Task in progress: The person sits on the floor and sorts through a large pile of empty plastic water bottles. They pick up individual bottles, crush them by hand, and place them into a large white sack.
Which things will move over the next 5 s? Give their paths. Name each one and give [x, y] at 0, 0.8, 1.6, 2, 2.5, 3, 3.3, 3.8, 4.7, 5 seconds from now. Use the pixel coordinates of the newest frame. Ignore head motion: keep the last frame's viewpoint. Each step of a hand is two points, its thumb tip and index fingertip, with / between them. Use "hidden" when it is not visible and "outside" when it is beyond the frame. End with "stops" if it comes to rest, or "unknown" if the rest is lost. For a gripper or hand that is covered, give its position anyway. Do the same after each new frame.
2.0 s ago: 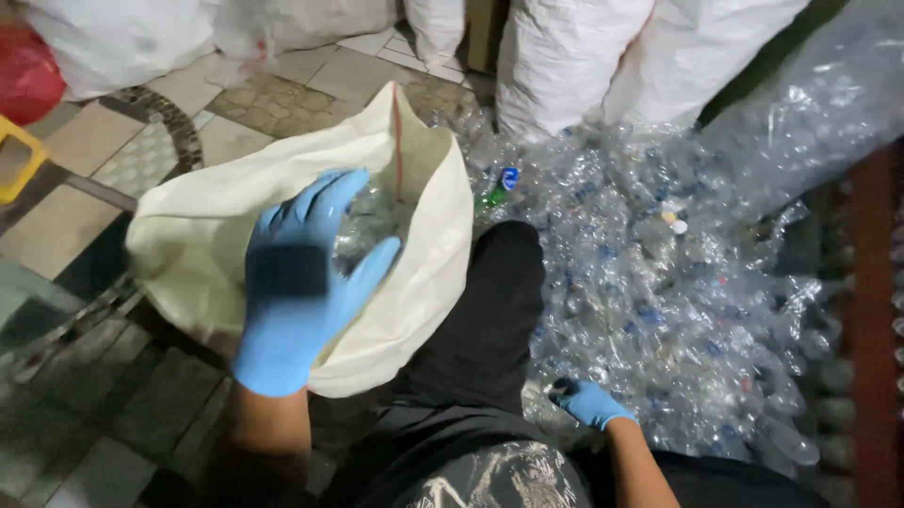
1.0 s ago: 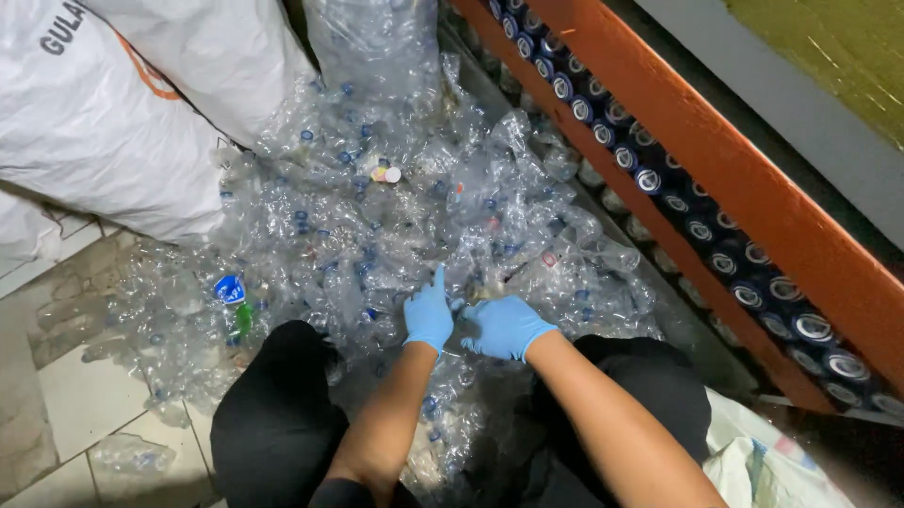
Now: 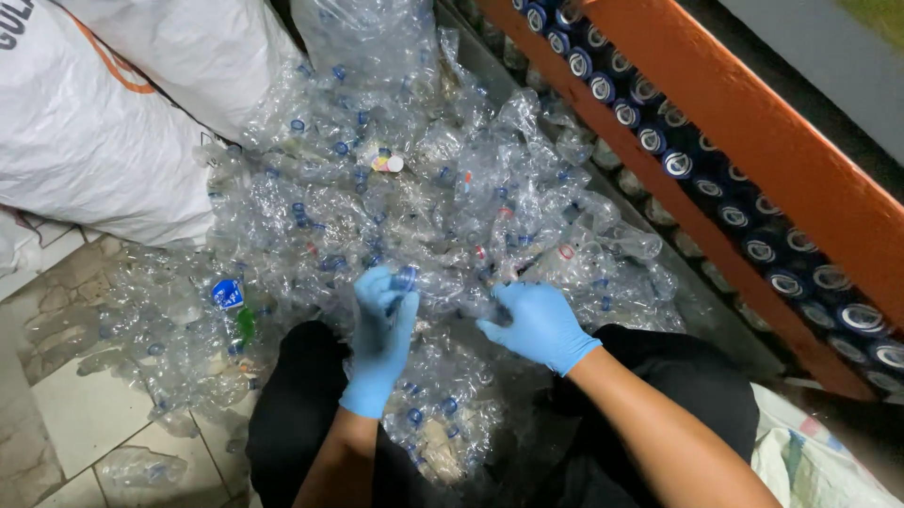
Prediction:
clear plastic bottle with blue neck ring: [449, 289] [465, 314] [462, 301] [463, 273] [419, 339] [424, 327] [423, 317] [421, 374] [423, 317] [422, 327]
left hand: [413, 298]/[391, 272] [444, 345]/[447, 321] [448, 304]/[443, 295] [429, 296]/[410, 268] [402, 311]/[404, 305] [421, 301]/[417, 302] [404, 282]/[406, 294] [379, 347]/[404, 329] [404, 287]/[404, 291] [395, 327]/[382, 313]
right hand: [488, 325]/[503, 310] [503, 325]/[513, 304] [490, 321]/[494, 298] [492, 304]/[502, 287] [432, 390]/[433, 371] [436, 364]/[433, 354] [434, 347]/[442, 317] [448, 394]/[421, 402] [443, 343]/[446, 312] [450, 349]/[441, 304]

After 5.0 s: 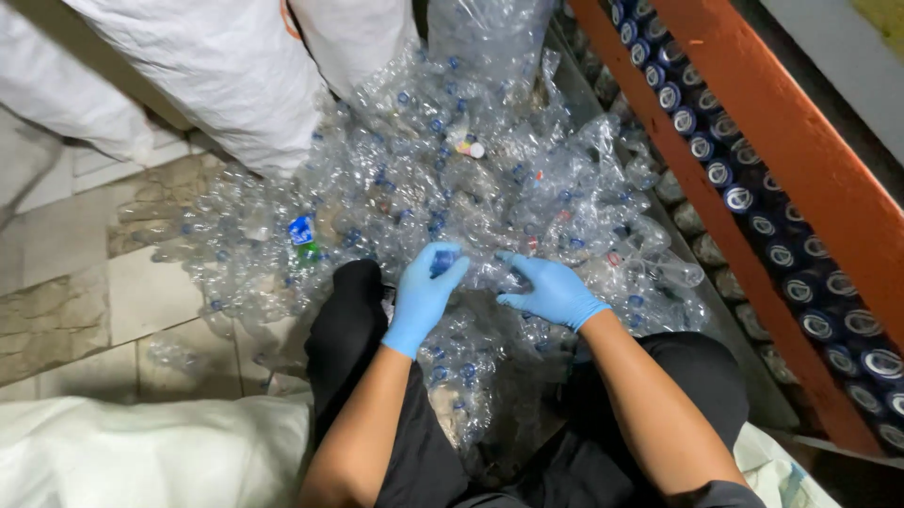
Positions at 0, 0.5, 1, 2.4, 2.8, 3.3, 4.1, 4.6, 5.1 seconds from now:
clear plastic bottle with blue neck ring: [484, 272] [318, 437] outside hidden hidden hidden hidden hidden hidden
clear plastic bottle with blue neck ring: hidden hidden hidden [485, 295] [478, 267] [518, 305] [541, 291] [525, 293] [523, 347]
left hand: [466, 261]/[457, 248] [294, 481]/[258, 446] outside [485, 298]/[469, 300] [501, 283]/[481, 285] [511, 339]/[508, 333] [562, 331]/[537, 296] [534, 344]/[525, 330] [524, 391]/[527, 391]
right hand: [502, 300]/[504, 260] [504, 318]/[495, 288] [513, 333]/[509, 314] [491, 331]/[513, 316] [485, 319]/[480, 308] [499, 287]/[505, 276] [540, 259]/[548, 259] [512, 266]/[522, 264] [516, 329]/[523, 316]

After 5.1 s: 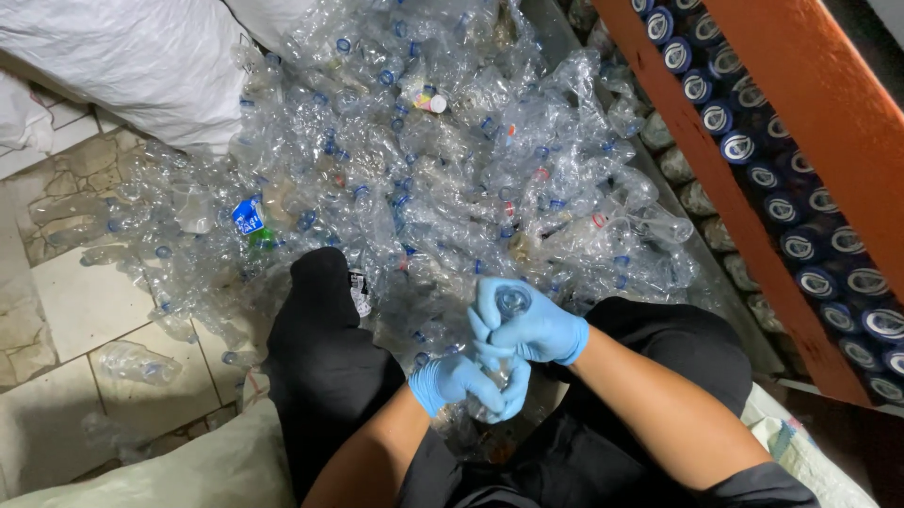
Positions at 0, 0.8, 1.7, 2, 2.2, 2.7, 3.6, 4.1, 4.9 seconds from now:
clear plastic bottle with blue neck ring: [497, 356] [494, 272] [510, 366] [503, 320] [471, 329] outside hidden hidden hidden
left hand: [501, 405]/[505, 401] [505, 311]/[482, 286] [510, 399]/[531, 413] [519, 358]/[528, 351] [474, 383]/[444, 333] outside [452, 396]/[425, 333] [514, 358]/[508, 334] [477, 303]/[471, 283]
right hand: [488, 339]/[494, 321] [482, 226]/[494, 225] [510, 359]/[504, 342] [492, 314]/[494, 292] [497, 288]/[462, 278] [473, 292]/[465, 279] [518, 259]/[504, 243] [519, 283]/[510, 245] [465, 326]/[457, 275]

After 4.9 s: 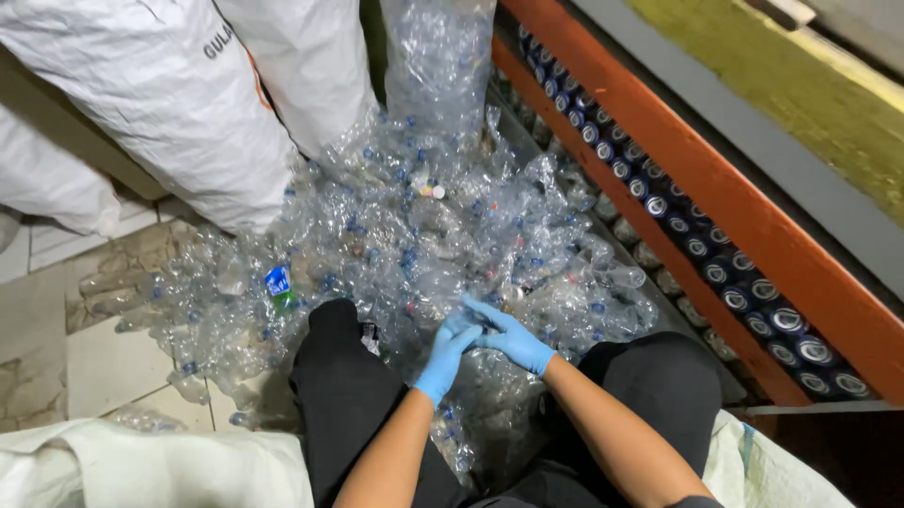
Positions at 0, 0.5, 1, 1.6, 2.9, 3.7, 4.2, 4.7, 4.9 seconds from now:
clear plastic bottle with blue neck ring: [469, 322] [491, 358] [486, 332] [493, 364] [488, 350] [484, 381] [488, 365] stops
left hand: [481, 326]/[475, 315] [481, 385]/[508, 388] [499, 367]/[488, 352] [476, 386]/[525, 388] [501, 380]/[497, 378] [473, 368]/[499, 420] [506, 382]/[510, 382] [493, 378]/[495, 375] [496, 377]/[496, 375]
right hand: [472, 340]/[465, 299] [504, 320]/[481, 293] [483, 319]/[491, 287] [503, 343]/[475, 306] [469, 348]/[482, 315] [511, 370]/[463, 318] [478, 348]/[466, 327] [463, 341]/[462, 327] [463, 340]/[462, 326]

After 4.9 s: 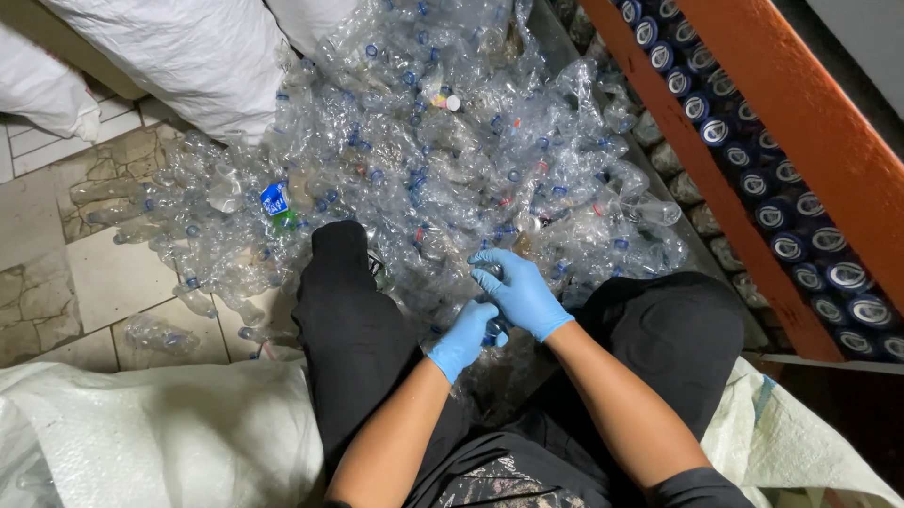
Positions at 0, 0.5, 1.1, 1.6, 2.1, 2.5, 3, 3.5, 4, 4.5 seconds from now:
clear plastic bottle with blue neck ring: [492, 299] [529, 358] [528, 291] [490, 304] [494, 301] outside hidden hidden hidden hidden
left hand: [505, 311]/[505, 308] [518, 371]/[529, 412] [548, 333]/[546, 325] [524, 332]/[523, 312] [482, 369]/[443, 321] outside [369, 500]/[306, 455] [447, 259]/[434, 246] [469, 264]/[460, 250] [500, 270]/[472, 242]
right hand: [474, 275]/[473, 259] [591, 333]/[517, 338] [517, 235]/[518, 259] [481, 274]/[488, 285] [526, 219]/[513, 220] [490, 256]/[481, 260] [496, 280]/[498, 276] [515, 302]/[525, 263] [518, 291]/[530, 261] [506, 249]/[515, 236]

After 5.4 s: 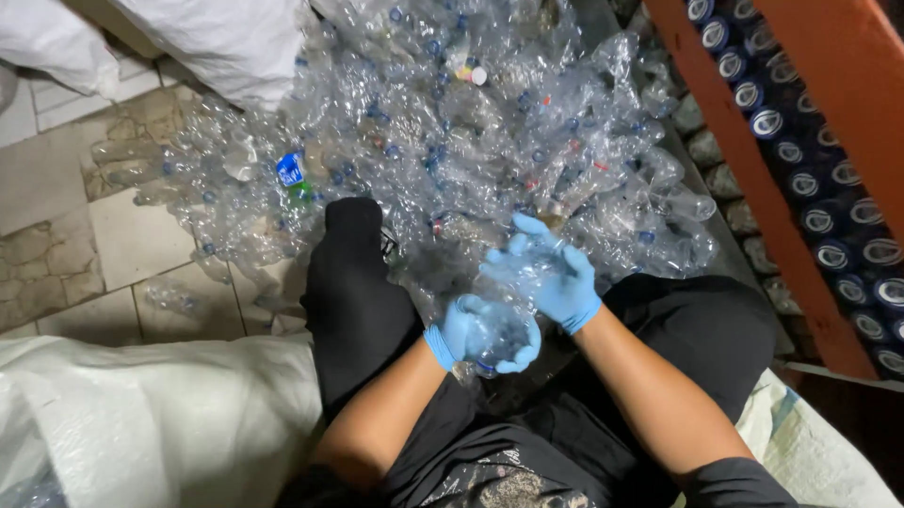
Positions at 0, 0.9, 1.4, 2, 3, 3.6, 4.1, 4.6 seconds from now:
clear plastic bottle with blue neck ring: [511, 303] [524, 265] [547, 304] [512, 250] [535, 285] [503, 264] [482, 264] outside
left hand: [487, 310]/[538, 335] [523, 293]/[525, 286] [527, 314]/[565, 343] [552, 288]/[552, 286] [545, 318]/[550, 300] [498, 287]/[494, 265] [473, 314]/[458, 290] outside
right hand: [570, 247]/[514, 216] [517, 230]/[527, 231] [539, 275]/[533, 241] [502, 243]/[511, 229] [514, 262]/[523, 255] [496, 256]/[507, 246] [507, 250]/[496, 216] [505, 253]/[499, 248]

